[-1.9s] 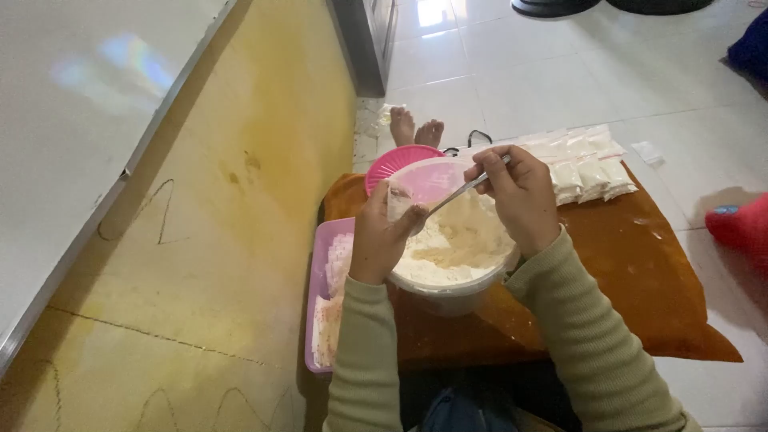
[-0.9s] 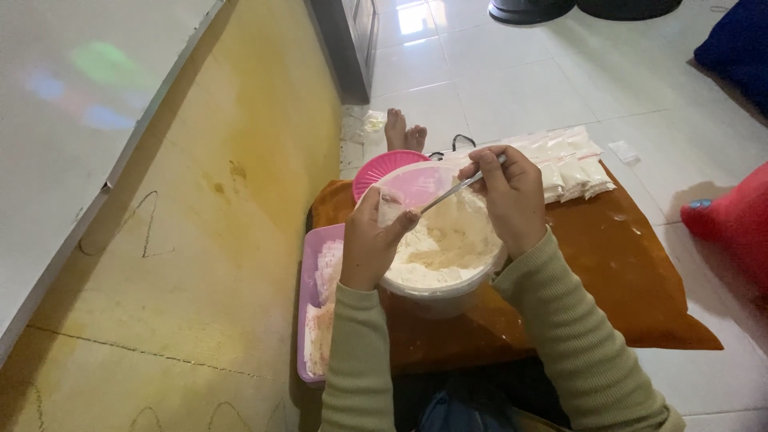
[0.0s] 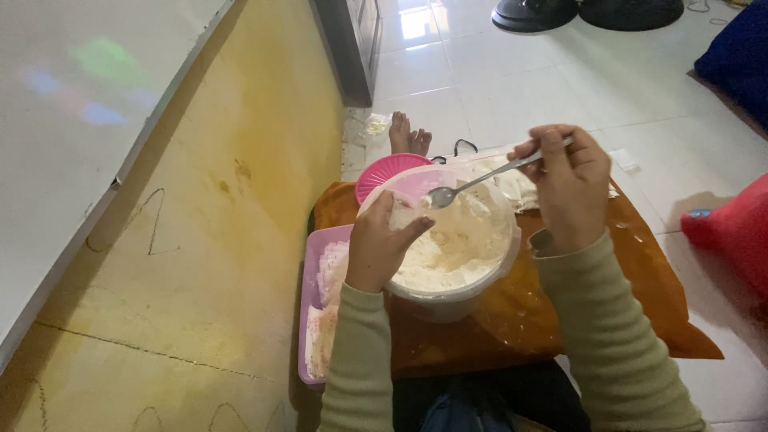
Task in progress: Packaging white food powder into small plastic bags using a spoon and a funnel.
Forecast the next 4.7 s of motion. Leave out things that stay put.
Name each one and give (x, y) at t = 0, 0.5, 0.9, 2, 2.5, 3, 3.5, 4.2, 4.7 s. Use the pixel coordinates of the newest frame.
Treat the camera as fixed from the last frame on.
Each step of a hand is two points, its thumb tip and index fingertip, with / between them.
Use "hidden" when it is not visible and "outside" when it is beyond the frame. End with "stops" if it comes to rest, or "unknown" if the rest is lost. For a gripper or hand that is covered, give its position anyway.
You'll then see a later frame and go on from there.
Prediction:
long metal spoon: (494, 173) (509, 169) (486, 178) (438, 207) (435, 209) (437, 207) (483, 178) (444, 206) (453, 187)
small clear plastic bag: (407, 212) (412, 216) (414, 217) (389, 208) (388, 209) (388, 209) (403, 209) (404, 216) (396, 209)
left hand: (434, 219)/(408, 213) (442, 226)/(408, 225) (445, 230)/(410, 219) (420, 206)/(405, 203) (424, 207)/(406, 206) (425, 206)/(407, 205) (436, 217)/(405, 213) (440, 224)/(410, 212) (428, 207)/(407, 209)
right hand: (556, 130)/(541, 133) (571, 122)/(558, 121) (529, 140)/(519, 141) (457, 174)/(448, 177) (458, 177)/(447, 180) (464, 173)/(453, 176) (534, 135)/(520, 143) (462, 203)/(462, 203) (480, 158)/(470, 157)

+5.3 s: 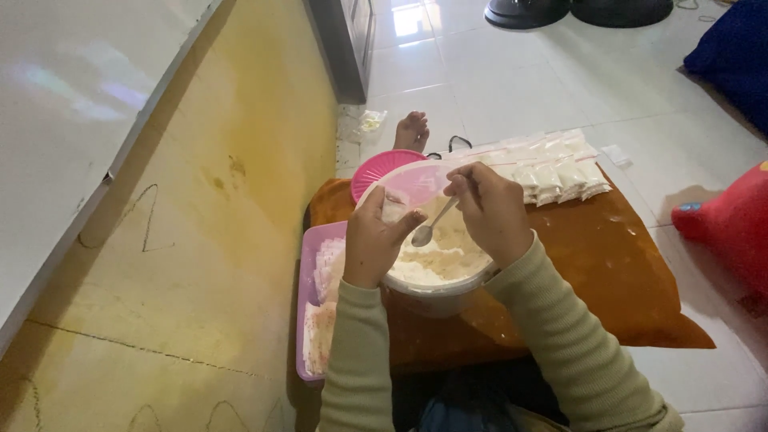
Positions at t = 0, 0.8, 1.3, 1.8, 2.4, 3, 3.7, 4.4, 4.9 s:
long metal spoon: (444, 210) (434, 209) (439, 207) (436, 209) (449, 196) (510, 163) (462, 192) (430, 226) (440, 210)
small clear plastic bag: (394, 210) (393, 208) (393, 208) (392, 209) (394, 208) (409, 213) (401, 210) (387, 206) (387, 207)
left hand: (429, 211)/(403, 211) (427, 207)/(403, 210) (427, 209)/(403, 212) (426, 211)/(403, 211) (429, 210)/(403, 209) (439, 224)/(399, 224) (431, 214)/(402, 212) (417, 205)/(401, 199) (420, 205)/(403, 198)
right hand: (459, 178)/(452, 180) (450, 180)/(442, 185) (459, 172)/(448, 177) (451, 179)/(441, 183) (481, 160)/(469, 164) (563, 121)/(554, 123) (505, 182)/(506, 185) (440, 195)/(435, 198) (464, 175)/(452, 176)

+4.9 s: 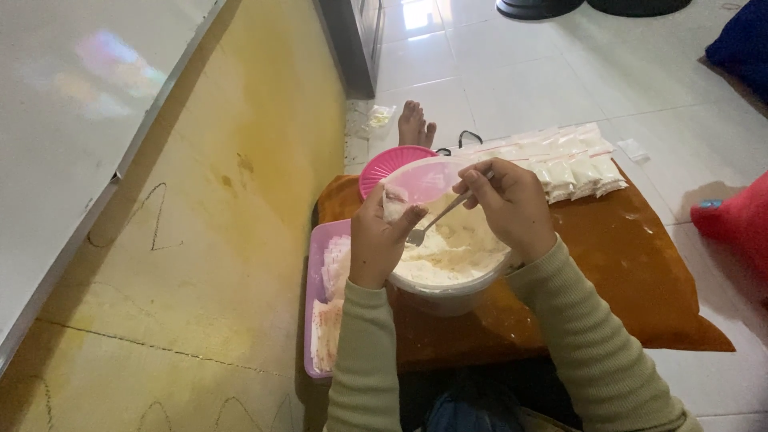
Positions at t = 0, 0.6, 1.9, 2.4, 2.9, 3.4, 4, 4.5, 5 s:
long metal spoon: (449, 209) (451, 206) (453, 211) (453, 212) (455, 212) (456, 212) (456, 212) (471, 199) (520, 161)
small clear plastic bag: (395, 205) (395, 204) (395, 204) (395, 205) (395, 205) (395, 205) (396, 205) (397, 206) (414, 210)
left hand: (428, 204)/(411, 196) (431, 205)/(411, 199) (430, 205)/(411, 198) (430, 203)/(411, 201) (431, 205)/(409, 202) (431, 202)/(410, 204) (430, 204)/(411, 201) (433, 204)/(411, 204) (446, 219)/(408, 220)
right hand: (473, 173)/(461, 174) (475, 174)/(463, 173) (476, 174)/(464, 176) (477, 175)/(465, 176) (477, 174)/(465, 175) (477, 174)/(465, 177) (479, 172)/(467, 173) (505, 162)/(492, 162) (576, 120)/(567, 120)

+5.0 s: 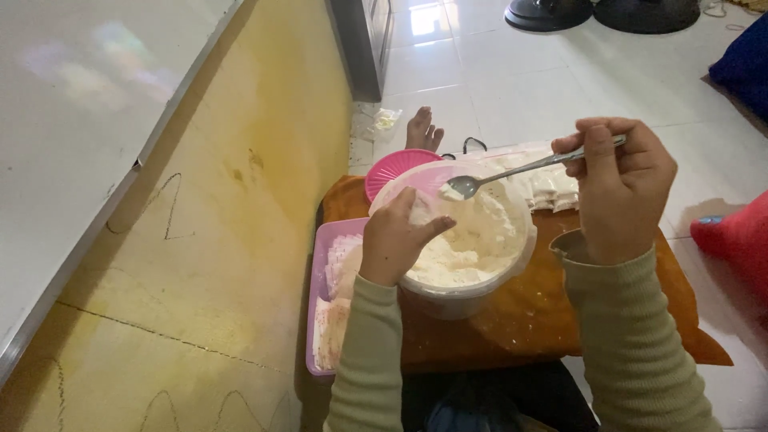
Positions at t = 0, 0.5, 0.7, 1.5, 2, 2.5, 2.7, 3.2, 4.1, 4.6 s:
long metal spoon: (533, 166) (460, 210) (452, 213) (455, 214) (463, 215) (468, 212) (470, 211) (471, 210) (519, 159) (452, 209)
small clear plastic bag: (422, 210) (420, 213) (417, 209) (402, 204) (403, 206) (403, 205) (403, 206) (407, 208) (423, 211) (420, 214)
left hand: (455, 220)/(416, 220) (457, 223)/(419, 217) (449, 218)/(419, 202) (438, 210)/(411, 200) (440, 209)/(412, 202) (440, 208)/(411, 200) (438, 207)/(411, 201) (446, 209)/(419, 212) (453, 227)/(418, 219) (456, 228)/(420, 220)
right hand: (591, 127)/(582, 127) (478, 202)/(478, 204) (469, 223)/(474, 221) (475, 178)/(469, 180) (490, 177)/(477, 180) (497, 172)/(486, 174) (501, 170)/(488, 173) (500, 170)/(488, 173) (573, 113)/(564, 112) (471, 193)/(472, 180)

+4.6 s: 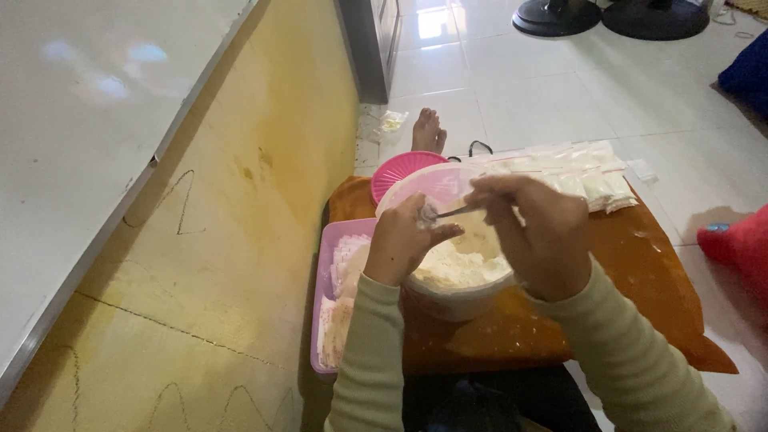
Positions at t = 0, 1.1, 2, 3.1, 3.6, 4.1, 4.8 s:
long metal spoon: (461, 211) (463, 214) (459, 229) (482, 207) (486, 223) (492, 217) (536, 182)
small clear plastic bag: (427, 216) (418, 213) (414, 223) (413, 216) (413, 216) (417, 217) (434, 222)
left hand: (463, 231)/(427, 222) (452, 217)/(428, 211) (448, 229)/(422, 223) (449, 219)/(424, 213) (452, 222)/(427, 216) (455, 220)/(429, 217) (467, 241)/(428, 227)
right hand: (480, 196)/(481, 182) (483, 178)/(477, 179) (482, 189)/(477, 192) (520, 170)/(508, 172) (515, 179)/(506, 182) (526, 176)/(516, 176) (592, 142)/(587, 139)

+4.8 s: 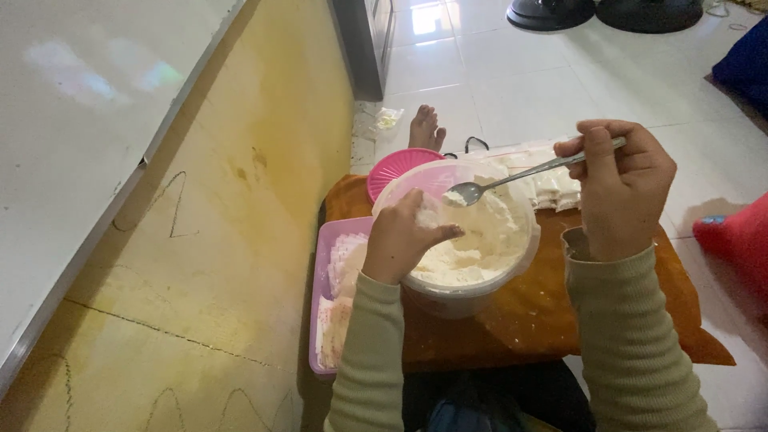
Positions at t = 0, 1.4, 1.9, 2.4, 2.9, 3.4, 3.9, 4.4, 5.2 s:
long metal spoon: (534, 170) (469, 215) (471, 225) (472, 225) (470, 223) (470, 223) (466, 219) (456, 228) (487, 200)
small clear plastic bag: (431, 214) (422, 206) (419, 204) (423, 206) (426, 205) (427, 206) (420, 206) (417, 209) (414, 209)
left hand: (465, 232)/(425, 219) (454, 208)/(426, 207) (461, 217)/(427, 198) (446, 209)/(429, 208) (460, 216)/(432, 212) (459, 221)/(427, 212) (456, 210)/(427, 211) stops
right hand: (590, 128)/(585, 126) (488, 180)/(482, 176) (480, 191)/(476, 189) (482, 190)/(477, 188) (484, 186)/(479, 187) (486, 186)/(481, 186) (487, 180)/(483, 182) (478, 193)/(469, 192) (527, 165)/(515, 170)

